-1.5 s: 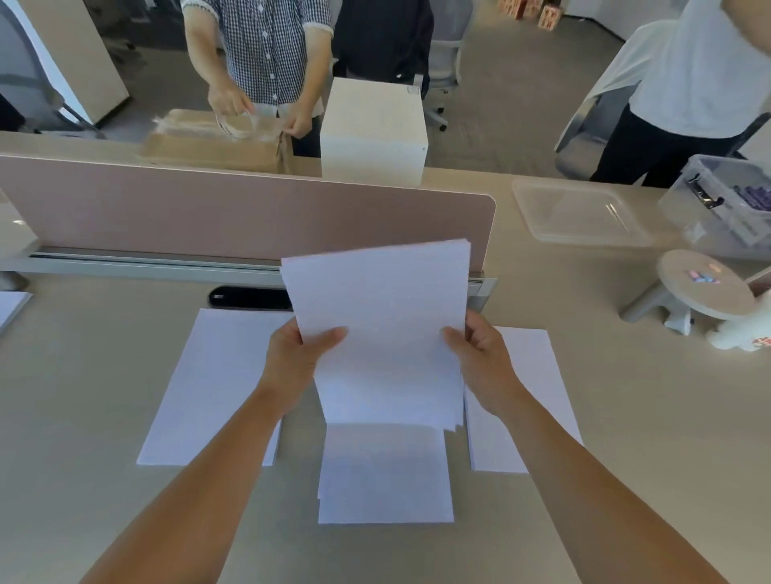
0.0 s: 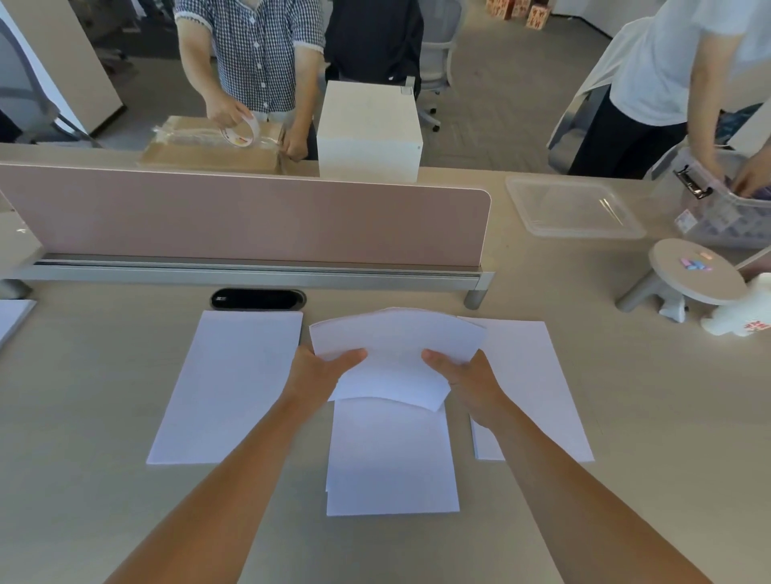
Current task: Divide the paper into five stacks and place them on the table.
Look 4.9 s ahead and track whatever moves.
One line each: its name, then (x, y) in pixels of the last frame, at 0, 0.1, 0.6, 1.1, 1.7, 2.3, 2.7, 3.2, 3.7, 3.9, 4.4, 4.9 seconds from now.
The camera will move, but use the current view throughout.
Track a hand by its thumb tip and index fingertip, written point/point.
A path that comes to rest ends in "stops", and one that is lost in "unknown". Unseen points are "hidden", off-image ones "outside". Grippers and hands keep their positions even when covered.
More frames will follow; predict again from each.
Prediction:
stack of white paper: (393, 356) (394, 352) (507, 312) (709, 358) (646, 391) (649, 388) (658, 390) stops
stack of white paper: (392, 440) (392, 440) (392, 440) (392, 440) (392, 440) (392, 440) (392, 440) (392, 440) (392, 418) (384, 425) (390, 345) (394, 360)
left hand: (367, 352)/(357, 346) (370, 343)/(360, 339) (466, 310)/(463, 301) (671, 337)/(663, 344) (611, 375)/(620, 384) (627, 371)/(610, 383) (622, 369)/(617, 384) (518, 384)/(517, 398) (363, 392)/(321, 394) (361, 399)/(344, 407) (348, 345)/(345, 359) (359, 365)/(352, 360)
right hand: (421, 352)/(425, 333) (424, 346)/(427, 331) (548, 325)/(540, 314) (746, 366)/(735, 363) (663, 382)/(660, 386) (673, 380)/(668, 385) (710, 379)/(699, 377) (607, 386)/(603, 395) (430, 406)/(450, 416) (417, 408)/(429, 420) (433, 358)/(428, 348) (428, 368)/(429, 358)

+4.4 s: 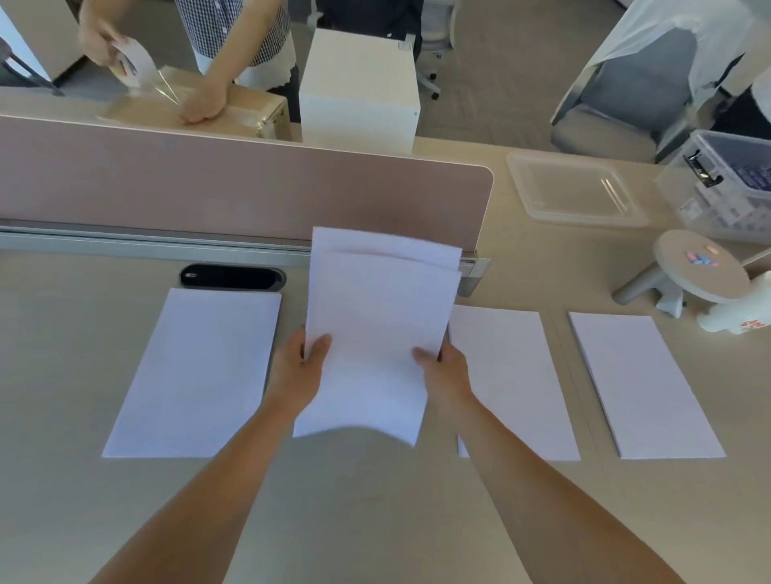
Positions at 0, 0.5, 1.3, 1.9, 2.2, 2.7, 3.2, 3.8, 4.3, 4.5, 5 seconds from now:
stack of white paper: (373, 337) (376, 355) (639, 398) outside outside outside outside outside outside stops
left hand: (327, 336)/(323, 351) (338, 360)/(330, 354) (604, 361)/(601, 357) outside outside outside outside outside outside/(769, 399) (724, 396)/(678, 390) (643, 418)/(595, 410)
right hand: (419, 352)/(414, 342) (413, 365)/(415, 353) (714, 394)/(695, 395) outside outside outside outside outside outside outside (729, 421)/(736, 426)

